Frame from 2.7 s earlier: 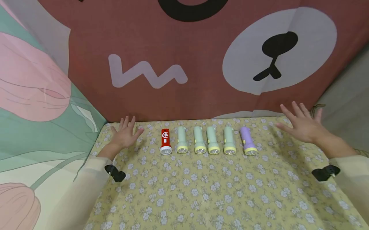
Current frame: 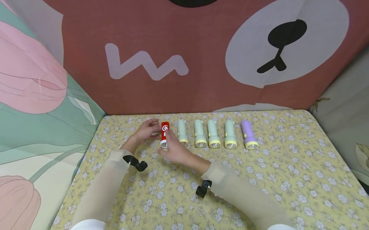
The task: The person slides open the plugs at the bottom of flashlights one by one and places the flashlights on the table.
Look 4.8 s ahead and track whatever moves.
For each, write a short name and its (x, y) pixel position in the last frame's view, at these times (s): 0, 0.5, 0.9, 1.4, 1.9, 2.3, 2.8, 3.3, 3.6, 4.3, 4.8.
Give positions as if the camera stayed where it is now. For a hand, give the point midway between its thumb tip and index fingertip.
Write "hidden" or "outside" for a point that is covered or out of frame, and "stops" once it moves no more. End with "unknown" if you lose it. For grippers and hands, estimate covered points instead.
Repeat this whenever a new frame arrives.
red flashlight: (165, 134) (165, 134) (164, 134) (163, 134) (163, 133) (162, 131) (169, 133) (180, 136) (185, 136) (191, 136) (194, 137)
left hand: (161, 123) (163, 123) (165, 125) (164, 125) (164, 125) (162, 122) (168, 123) (178, 125) (184, 125) (190, 127) (194, 130)
right hand: (163, 138) (162, 138) (163, 136) (164, 136) (163, 136) (162, 135) (168, 137) (179, 140) (186, 138) (191, 136) (193, 138)

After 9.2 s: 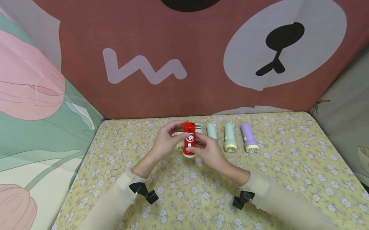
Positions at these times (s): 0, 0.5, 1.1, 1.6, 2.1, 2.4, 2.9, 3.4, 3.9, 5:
red flashlight: (190, 139) (181, 135) (174, 132) (163, 129) (151, 130) (145, 131) (139, 132) (137, 138) stops
left hand: (190, 128) (178, 119) (170, 118) (159, 116) (147, 118) (142, 119) (136, 122) (135, 128) stops
right hand: (189, 141) (184, 143) (177, 139) (164, 136) (152, 137) (146, 137) (139, 139) (137, 143) stops

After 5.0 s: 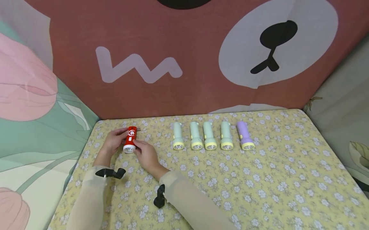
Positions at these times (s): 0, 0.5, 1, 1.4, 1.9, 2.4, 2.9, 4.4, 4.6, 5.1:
left hand: (130, 129) (129, 129) (127, 128) (125, 127) (134, 129) (152, 128) (168, 127) (177, 127) stops
right hand: (134, 144) (134, 146) (134, 148) (136, 147) (145, 149) (165, 139) (177, 137) stops

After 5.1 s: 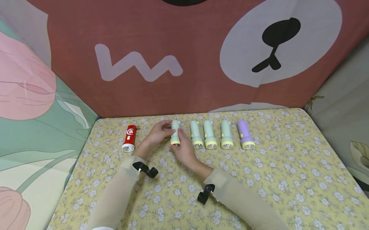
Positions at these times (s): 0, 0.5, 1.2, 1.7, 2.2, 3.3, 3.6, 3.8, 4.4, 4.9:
mint green flashlight: (175, 133) (173, 132) (169, 133) (169, 133) (170, 132) (169, 136) stops
left hand: (175, 125) (172, 124) (168, 120) (167, 120) (168, 120) (169, 126) (168, 129) (167, 126) (167, 123) (166, 127)
right hand: (176, 136) (172, 135) (169, 138) (169, 138) (172, 133) (171, 139) stops

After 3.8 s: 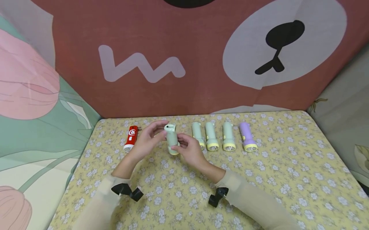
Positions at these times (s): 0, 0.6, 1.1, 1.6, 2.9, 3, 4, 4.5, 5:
left hand: (169, 128) (169, 125) (168, 128) (169, 130) (172, 132) stops

